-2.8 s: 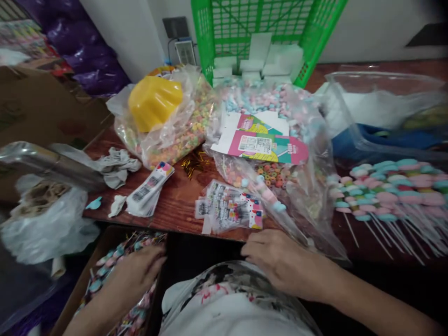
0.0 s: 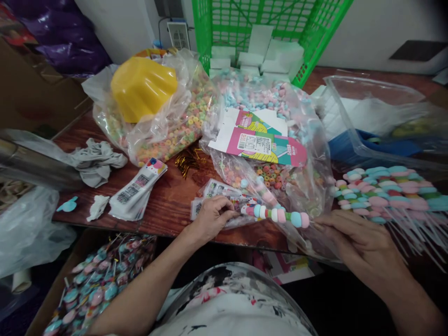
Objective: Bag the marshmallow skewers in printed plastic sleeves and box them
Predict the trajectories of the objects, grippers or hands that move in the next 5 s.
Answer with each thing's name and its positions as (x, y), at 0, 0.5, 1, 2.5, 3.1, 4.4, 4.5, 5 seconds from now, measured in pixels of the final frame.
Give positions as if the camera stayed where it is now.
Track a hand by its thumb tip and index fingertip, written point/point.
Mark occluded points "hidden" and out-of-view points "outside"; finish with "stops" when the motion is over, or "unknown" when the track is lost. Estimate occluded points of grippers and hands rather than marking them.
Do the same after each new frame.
pastel marshmallow skewer: (273, 215) (256, 213) (262, 227) (253, 217) (228, 247) (146, 225) (141, 224) (123, 247)
printed clear plastic sleeve: (234, 211) (239, 212) (257, 226) (253, 218) (228, 247) (146, 226) (141, 225) (123, 247)
left hand: (237, 212)/(234, 215) (238, 213)/(237, 215) (255, 231)/(256, 224) (256, 209)/(254, 206) (248, 220)/(239, 231) (160, 229)/(163, 241) (145, 226)/(146, 244) (132, 221)/(140, 228)
right hand: (327, 227)/(314, 225) (299, 224)/(283, 219) (304, 235)/(285, 231) (270, 211)/(269, 203) (256, 214)/(243, 212) (173, 208)/(179, 215) (163, 193)/(171, 197) (178, 187)/(178, 191)

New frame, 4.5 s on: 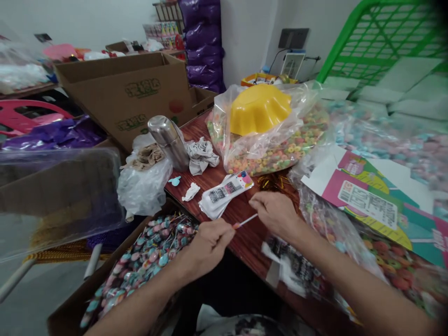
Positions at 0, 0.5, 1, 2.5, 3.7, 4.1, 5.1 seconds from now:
pastel marshmallow skewer: (231, 229) (215, 242) (332, 277) outside (430, 325) (408, 301) (264, 302)
printed clear plastic sleeve: (230, 230) (215, 242) (332, 278) outside (430, 325) (408, 301) (264, 302)
gold twist tie: hidden hidden (340, 255) hidden outside (371, 313) (279, 305)
left hand: (235, 234)/(230, 251) (227, 223)/(228, 232) (332, 266)/(334, 281) outside (421, 332)/(406, 309) (410, 325)/(364, 232) (266, 312)/(269, 296)
right hand: (250, 206)/(253, 213) (264, 207)/(261, 210) (348, 275)/(329, 260) outside outside (363, 315)/(347, 313) (288, 310)/(283, 323)

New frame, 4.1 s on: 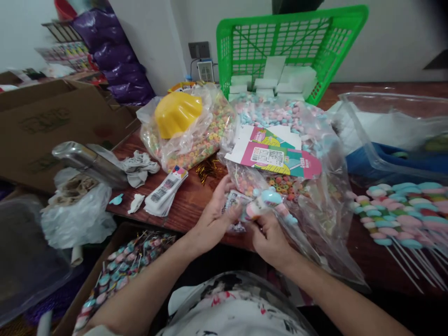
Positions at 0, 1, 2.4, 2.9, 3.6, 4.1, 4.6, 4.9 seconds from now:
pastel marshmallow skewer: (262, 203) (200, 254) hidden hidden hidden hidden hidden hidden
printed clear plastic sleeve: (262, 203) (200, 254) hidden hidden hidden hidden hidden hidden
gold twist tie: (249, 219) (208, 249) hidden hidden hidden hidden hidden hidden
pastel marshmallow skewer: hidden hidden hidden hidden (319, 224) (309, 250) (294, 225) (280, 224)
left hand: (243, 210)/(231, 175) (203, 260)/(207, 250) (255, 214)/(256, 220) (253, 213)/(255, 219) (253, 220)/(257, 225) (248, 217)/(252, 220) (247, 218)/(248, 219) (248, 217)/(248, 219)
right hand: (244, 223)/(239, 227) (211, 248)/(213, 259) outside unknown

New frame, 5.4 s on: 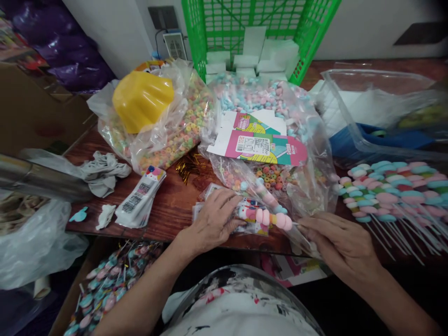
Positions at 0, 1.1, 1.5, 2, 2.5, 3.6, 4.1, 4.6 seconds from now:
pastel marshmallow skewer: (263, 217) (279, 249) (278, 249) (266, 242) (233, 227) hidden (169, 269) (156, 237)
printed clear plastic sleeve: (239, 213) (270, 249) (277, 250) (266, 242) (233, 226) hidden (167, 272) (156, 239)
left hand: (244, 224)/(245, 204) (293, 283)/(289, 260) (311, 298)/(304, 224) (284, 237)/(272, 247) (234, 206)/(242, 215) (223, 259)/(218, 265) (194, 241)/(194, 253) (161, 212)/(166, 217)
right hand: (311, 230)/(298, 226) (315, 252)/(305, 260) (292, 250)/(282, 253) (288, 241)/(263, 236) (243, 215)/(241, 226) (226, 236)/(228, 248) (197, 234)/(200, 242) (203, 177)/(206, 181)

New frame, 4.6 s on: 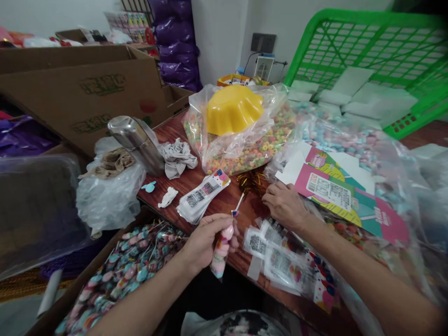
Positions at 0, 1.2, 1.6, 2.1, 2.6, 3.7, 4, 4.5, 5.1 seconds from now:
pastel marshmallow skewer: (223, 245) (257, 247) (270, 265) (300, 269) outside outside (311, 306) hidden hidden
printed clear plastic sleeve: (223, 247) (257, 247) (270, 265) (300, 269) outside outside (307, 308) hidden hidden
gold twist tie: hidden (271, 215) (277, 225) (315, 260) outside hidden hidden hidden hidden
left hand: (234, 221)/(234, 228) (276, 222)/(268, 227) (289, 236)/(282, 247) (321, 257)/(307, 270) outside outside (308, 313)/(319, 304) unknown
right hand: (267, 199)/(268, 203) (284, 213)/(275, 213) (293, 229)/(283, 219) (316, 263)/(313, 269) outside (400, 331)/outside (325, 317)/(322, 329) outside outside

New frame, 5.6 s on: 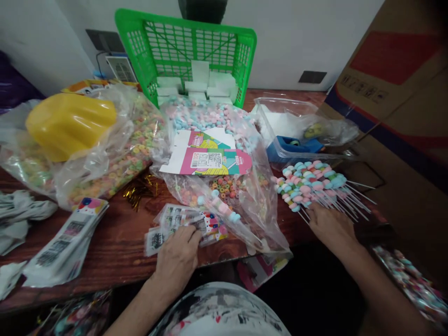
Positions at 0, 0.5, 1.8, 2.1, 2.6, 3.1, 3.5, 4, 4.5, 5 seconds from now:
pastel marshmallow skewer: hidden hidden (207, 242) (215, 248) (219, 258) (200, 244) (202, 259) (199, 251) (204, 252) (207, 276)
printed clear plastic sleeve: hidden (199, 238) (200, 244) (211, 249) (217, 261) (200, 245) (202, 259) (199, 248) (204, 252) (207, 276)
left hand: (193, 239)/(202, 236) (195, 235)/(199, 238) (203, 249)/(204, 235) (226, 261)/(218, 248) (229, 244)/(230, 244) (199, 228)/(199, 231) (206, 235)/(210, 233) (202, 234)/(207, 234) (204, 238)/(212, 250) (208, 253)/(218, 261)

